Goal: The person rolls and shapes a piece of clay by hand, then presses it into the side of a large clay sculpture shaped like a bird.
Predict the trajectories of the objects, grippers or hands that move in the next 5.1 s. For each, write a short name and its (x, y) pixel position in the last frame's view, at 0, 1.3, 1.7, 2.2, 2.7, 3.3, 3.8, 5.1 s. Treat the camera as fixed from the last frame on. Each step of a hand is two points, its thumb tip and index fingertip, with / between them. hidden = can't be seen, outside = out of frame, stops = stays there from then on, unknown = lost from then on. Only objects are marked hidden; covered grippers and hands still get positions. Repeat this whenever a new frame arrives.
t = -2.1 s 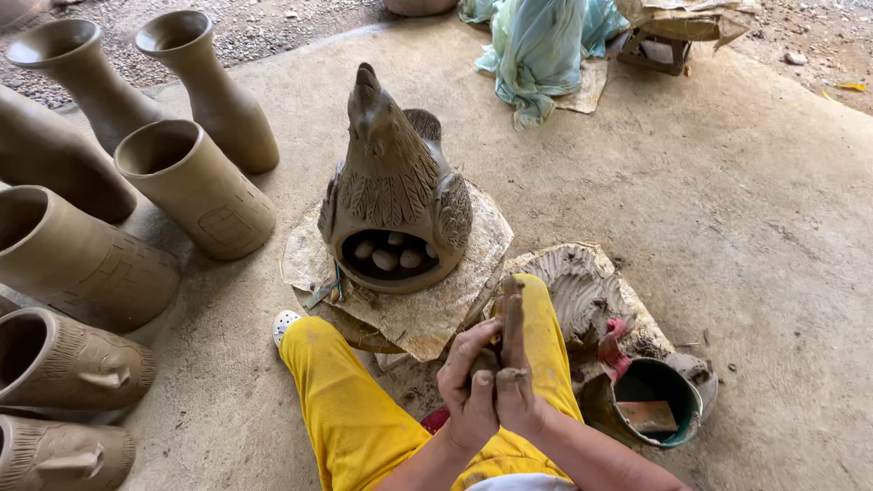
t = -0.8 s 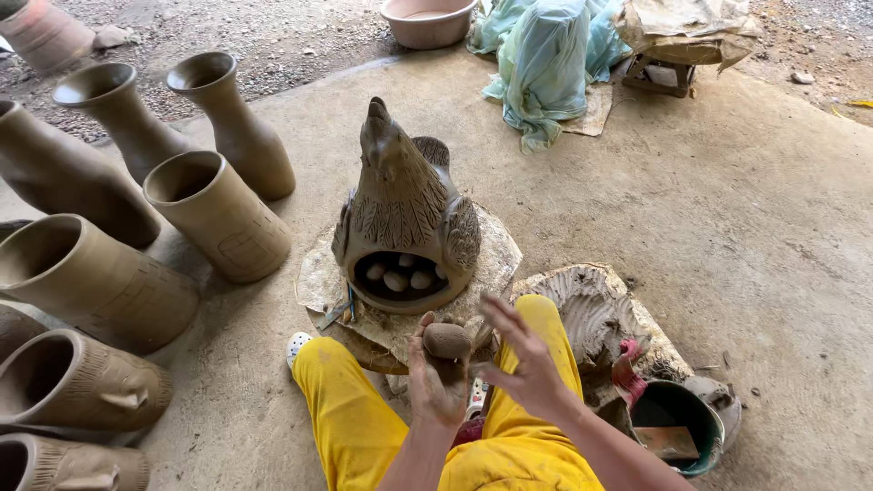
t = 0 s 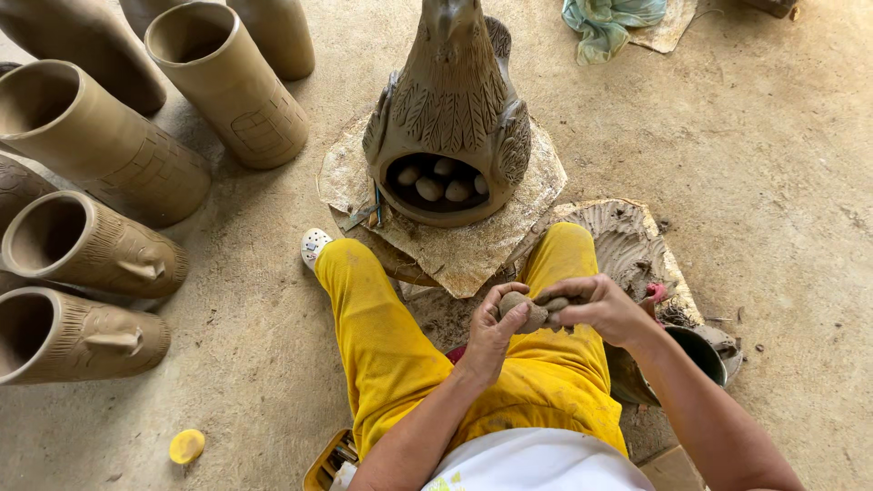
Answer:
egg-shaped lump of clay: (522, 312) (527, 299) (541, 289) (538, 291) (521, 311) (557, 309) (551, 309) (511, 319)
left hand: (521, 304)/(520, 289) (505, 261)/(498, 226) (508, 236)/(511, 191) (511, 279)/(513, 239) (482, 271)/(473, 229) (522, 287)/(524, 259) (541, 288)/(548, 260) (507, 288)/(516, 248)
right hand: (553, 315)/(539, 297) (553, 314)/(564, 254) (576, 329)/(570, 269) (563, 280)/(569, 228) (553, 308)/(546, 254) (580, 287)/(610, 235) (575, 327)/(581, 260) (529, 312)/(540, 258)

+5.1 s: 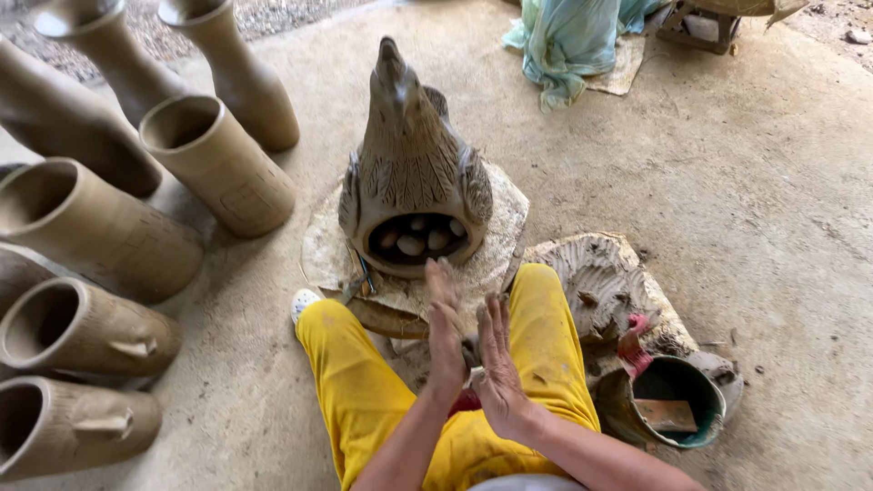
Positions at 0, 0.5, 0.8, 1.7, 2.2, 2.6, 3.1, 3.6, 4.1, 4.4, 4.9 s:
egg-shaped lump of clay: (471, 357) (464, 324) (490, 326) (488, 340) (463, 343) (467, 353) (431, 359) (477, 346) (479, 349) (482, 343) (466, 349)
left hand: (463, 327)/(471, 287) (416, 308)/(450, 280) (467, 329)/(468, 300) (474, 364)/(468, 323) (454, 334)/(451, 314) (475, 346)/(455, 322) (416, 321)/(431, 308) (435, 320)/(431, 274) (443, 318)/(438, 258) (439, 322)/(428, 254) (407, 301)/(445, 271)
right hand: (484, 348)/(489, 294) (482, 341)/(492, 296) (501, 345)/(502, 316) (512, 348)/(501, 314) (475, 361)/(476, 324) (478, 366)/(484, 350) (568, 289)/(580, 268) (498, 338)/(499, 290) (507, 351)/(507, 298) (517, 356)/(511, 300) (487, 383)/(498, 321)

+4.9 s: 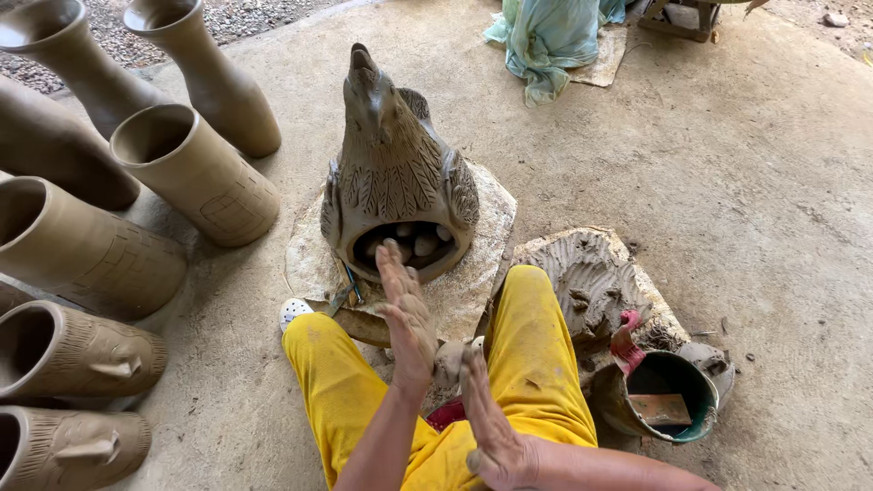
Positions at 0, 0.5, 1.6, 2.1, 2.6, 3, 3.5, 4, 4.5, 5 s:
egg-shaped lump of clay: (453, 361) (442, 348) (486, 356) (484, 349) (461, 371) (478, 368) (476, 382) (480, 344) stops
left hand: (391, 316)/(429, 281) (391, 314)/(428, 280) (471, 365)/(467, 336) (448, 362)/(438, 319) (421, 324)/(468, 300) (411, 336)/(429, 288) (408, 348)/(435, 296) (414, 337)/(445, 313) (462, 343)/(461, 320) (456, 348)/(461, 316)
right hand: (476, 397)/(482, 332) (472, 372)/(475, 301) (507, 362)/(489, 334) (495, 373)/(493, 332) (472, 391)/(457, 371) (476, 370)/(494, 331) (491, 398)/(481, 326) (472, 374)/(476, 321) (491, 359)/(487, 318) (484, 366)/(490, 331)

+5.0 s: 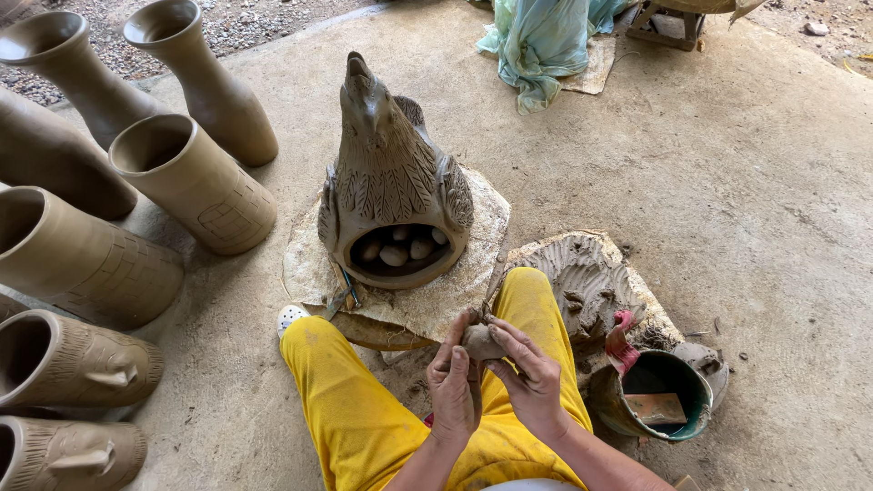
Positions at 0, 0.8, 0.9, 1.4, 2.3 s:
egg-shaped lump of clay: (482, 341) (482, 343) (485, 343) (464, 360) (453, 360)
left hand: (460, 345)/(466, 315) (449, 345)/(437, 307) (468, 355)/(439, 309) (416, 326)/(458, 295) (403, 320)/(416, 296)
right hand: (488, 363)/(494, 328) (502, 353)/(493, 325) (505, 350)/(490, 327) (508, 346)/(511, 294) (451, 379)/(454, 323)

